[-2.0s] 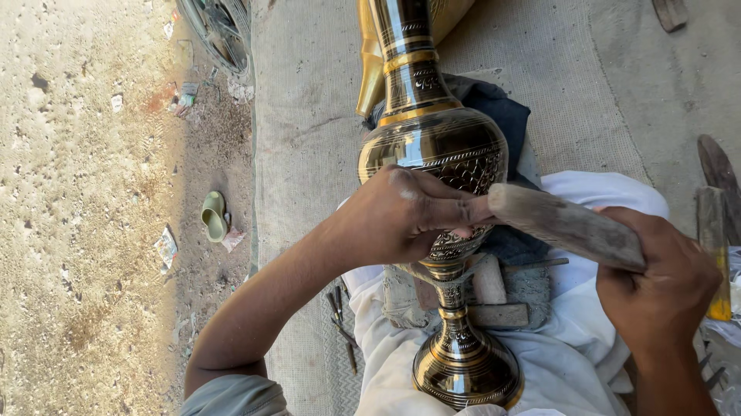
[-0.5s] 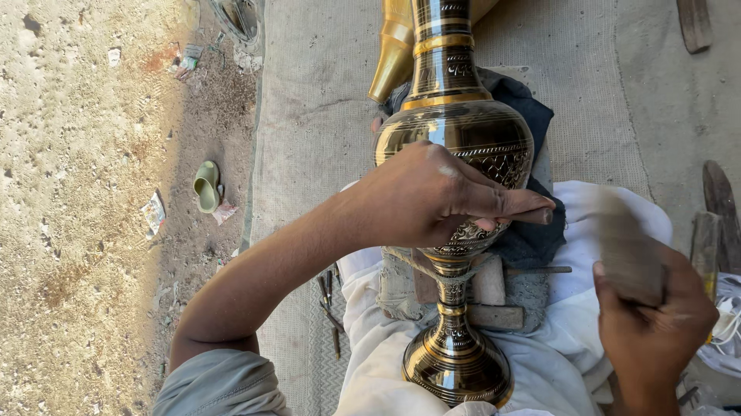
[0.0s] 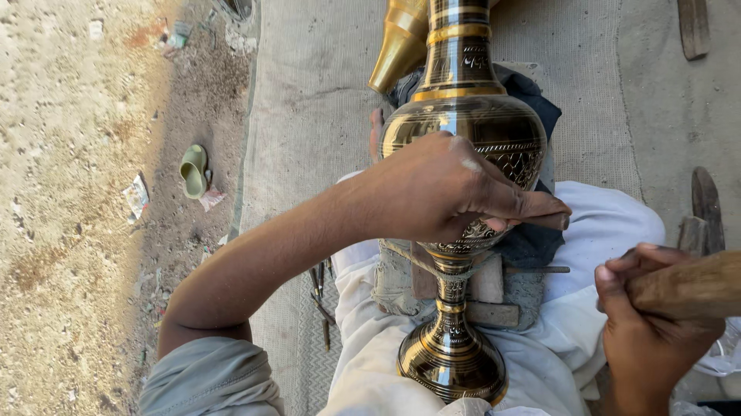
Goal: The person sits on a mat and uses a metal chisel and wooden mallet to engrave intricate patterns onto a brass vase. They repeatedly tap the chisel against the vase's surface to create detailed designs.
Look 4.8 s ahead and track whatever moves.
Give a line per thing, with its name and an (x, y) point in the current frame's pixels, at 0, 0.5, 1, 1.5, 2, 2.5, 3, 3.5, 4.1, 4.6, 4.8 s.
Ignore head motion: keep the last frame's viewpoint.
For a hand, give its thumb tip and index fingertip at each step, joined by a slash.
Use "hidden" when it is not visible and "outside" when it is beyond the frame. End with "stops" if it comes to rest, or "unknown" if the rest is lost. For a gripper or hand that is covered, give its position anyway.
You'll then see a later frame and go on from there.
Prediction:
flat wooden mallet stick: (685, 289) (692, 298) (693, 223) (701, 304) (594, 217) (601, 214) (623, 205) outside (626, 205) outside (637, 176)
thick metal chisel: (542, 220) (548, 221) (562, 217) (554, 240) (530, 208) (530, 204) (529, 200) (535, 197) (540, 196) (548, 195) (550, 194)
left hand: (470, 198)/(527, 214) (472, 210)/(522, 219) (504, 236)/(585, 200) (476, 227)/(559, 230) (485, 222)/(543, 188) (482, 217)/(521, 203) (498, 213)/(537, 181) (505, 212)/(542, 180) (494, 210)/(552, 173) (486, 213)/(558, 174) (486, 214)/(557, 178)
right hand: (609, 273)/(649, 257) (617, 267)/(658, 254) (616, 262)/(661, 239) (611, 278)/(647, 271) (608, 248)/(630, 221) (673, 228)/(664, 194) (670, 229)/(677, 202) (674, 225)/(695, 185) (666, 228)/(686, 202) (646, 223)/(661, 202) (644, 218)/(670, 197)

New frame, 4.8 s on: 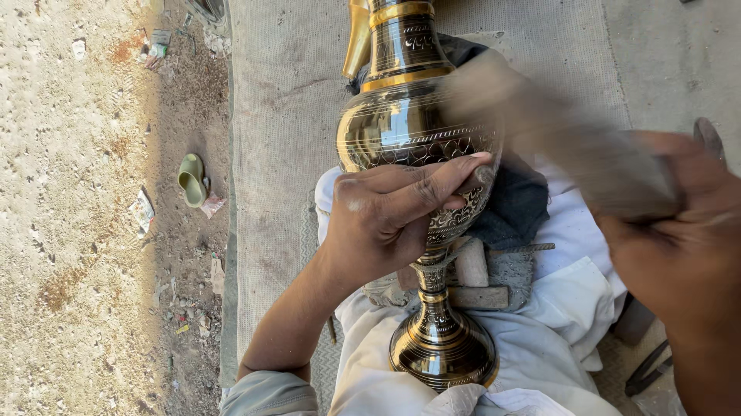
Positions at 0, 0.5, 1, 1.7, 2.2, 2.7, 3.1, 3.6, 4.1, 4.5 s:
flat wooden mallet stick: (579, 144) (585, 144) (572, 145) (596, 195) (552, 172) (556, 172) (565, 157) (556, 170) (534, 174) (532, 173)
thick metal chisel: (475, 179) (480, 184) (488, 178) (533, 191) (467, 184) hidden hidden hidden hidden hidden
left hand: (422, 204)/(470, 164) (452, 199)/(482, 165) (469, 194)/(498, 157) (492, 208)/(547, 168) (444, 191)/(476, 155) (431, 190)/(441, 172) (417, 194)/(430, 168) (417, 192)/(432, 178) (410, 197)/(441, 174) (431, 192)/(435, 172)
right hand: (590, 187)/(612, 164) (599, 191)/(618, 157) (625, 181)/(627, 133) (607, 214)/(623, 197) (619, 207)/(615, 175) (654, 201)/(628, 122) (660, 192)/(657, 101) (637, 200)/(626, 124) (637, 196)/(617, 113) (624, 205)/(611, 129)

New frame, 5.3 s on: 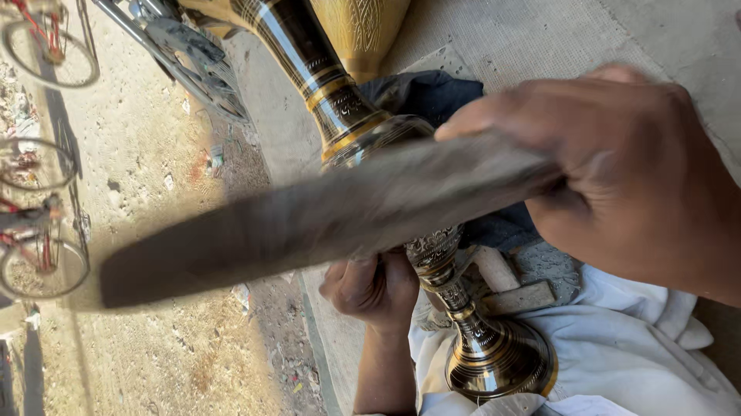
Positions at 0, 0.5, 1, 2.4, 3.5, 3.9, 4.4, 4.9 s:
flat wooden mallet stick: (382, 206) (463, 59) (466, 63) (407, 163) (422, 169) (414, 170) (425, 178) (462, 123)
thick metal chisel: hidden (386, 204) (401, 196) hidden hidden hidden hidden (365, 200)
left hand: (378, 228)/(377, 212) (388, 207)/(373, 186) (394, 215)/(389, 182) (380, 212)/(358, 203) (378, 211)/(346, 200) (378, 211)/(355, 202) (374, 217)/(353, 205) (380, 203)/(348, 186)
right hand: (527, 187)/(468, 133) (514, 132)/(495, 76) (537, 148)/(534, 109) (527, 157)/(463, 102) (516, 155)/(464, 114) (516, 155)/(460, 113) (514, 145)/(474, 129) (535, 137)/(501, 95)

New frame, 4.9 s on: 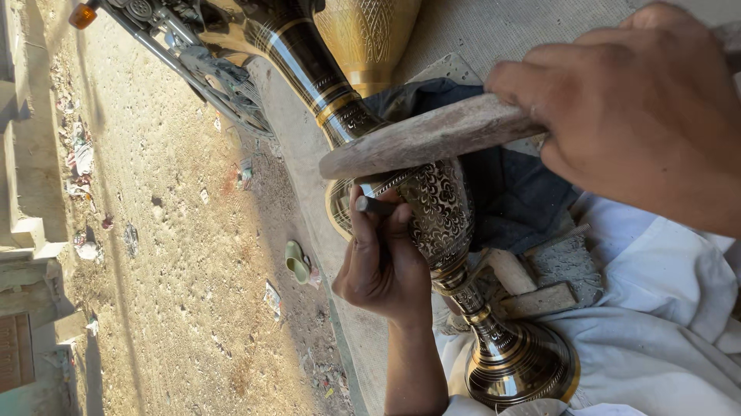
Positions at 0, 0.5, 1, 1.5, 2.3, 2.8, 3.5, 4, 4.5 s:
flat wooden mallet stick: (469, 125) (429, 153) (350, 72) (320, 123) (411, 156) (374, 165) (375, 183) (422, 162) (707, 224)
thick metal chisel: (376, 206) (372, 207) (367, 209) (364, 212) (365, 218) (368, 215) (370, 218) (372, 219) (323, 314)
left hand: (392, 208)/(358, 193) (392, 208)/(361, 196) (385, 208)/(344, 198) (382, 208)/(345, 203) (377, 212)/(336, 210) (377, 211)/(335, 206) (379, 212)/(344, 207) (388, 216)/(353, 215) (328, 308)/(318, 299)
right hand: (545, 134)/(507, 94) (519, 141)/(462, 100) (508, 94)/(459, 43) (500, 111)/(449, 85) (493, 133)/(434, 91) (485, 149)/(418, 100) (473, 155)/(419, 117) (505, 181)/(472, 140) (648, 169)/(659, 148)

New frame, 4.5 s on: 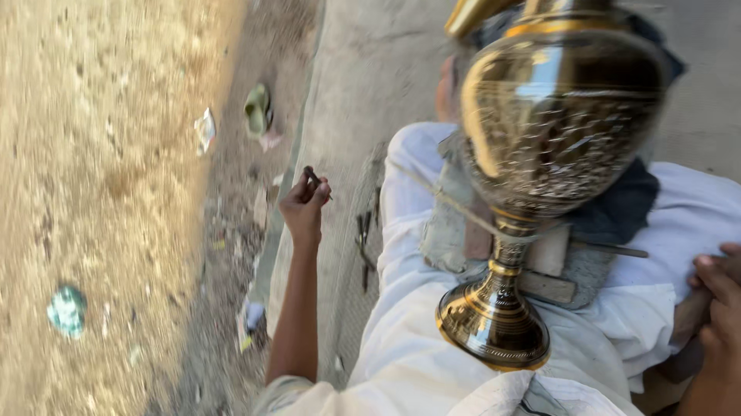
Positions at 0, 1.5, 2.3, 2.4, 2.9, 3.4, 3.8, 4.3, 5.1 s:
flat wooden mallet stick: (695, 310) (689, 283) outside outside (694, 233) outside (735, 102) outside (735, 89)
dark metal chisel: hidden (370, 215) (427, 151) (444, 141) (501, 91) (577, 87) (595, 103) (574, 106) (570, 111)
left hand: (324, 178)/(316, 163) (375, 217)/(366, 214) (424, 166)/(430, 136) (444, 166)/(448, 125) (515, 127)/(506, 60) (583, 116)/(595, 37) (562, 120)/(627, 68) (566, 115)/(603, 71) (565, 121)/(597, 83)
right hand: (693, 246)/(716, 236) (710, 215)/(704, 222) (704, 221)/(718, 223) (705, 220)/(718, 221) (640, 244)/(645, 243) (717, 224)/outside outside outside outside

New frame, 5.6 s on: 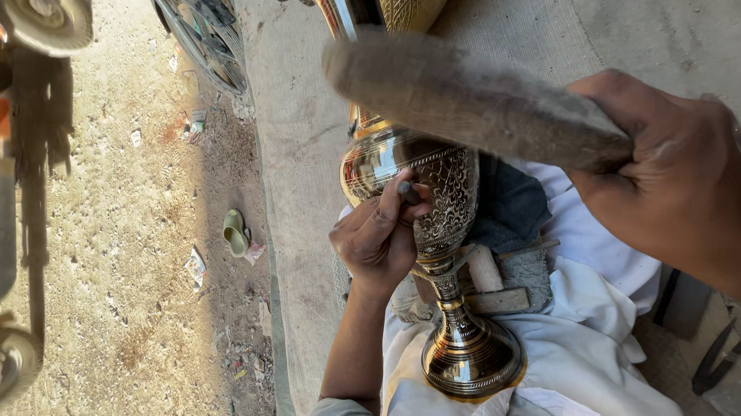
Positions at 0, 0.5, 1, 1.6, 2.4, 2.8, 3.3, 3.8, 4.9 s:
flat wooden mallet stick: (492, 106) (496, 160) (496, 159) (521, 118) (502, 138) (642, 121) (613, 166) (613, 171) (620, 181)
dark metal chisel: (409, 193) hidden hidden (414, 185) (410, 181) (278, 245) (330, 290) (339, 298) (346, 308)
thin metal chisel: hidden hidden hidden hidden hidden (358, 330) (358, 330) (358, 330) (326, 326)
left hand: (413, 197)/(408, 176) (406, 197)/(414, 179) (405, 198)/(410, 169) (413, 197)/(416, 173) (402, 196)/(398, 162) (286, 244)/(267, 227) (338, 278)/(328, 267) (339, 271)/(327, 266) (332, 312)/(327, 309)
right hand: (582, 163)/(552, 113) (584, 170)/(564, 125) (581, 159)/(553, 121) (574, 166)/(554, 137) (592, 154)/(559, 113) (627, 178)/(638, 156) (583, 209)/(590, 179) (586, 213)/(592, 185) (587, 215)/(594, 186)

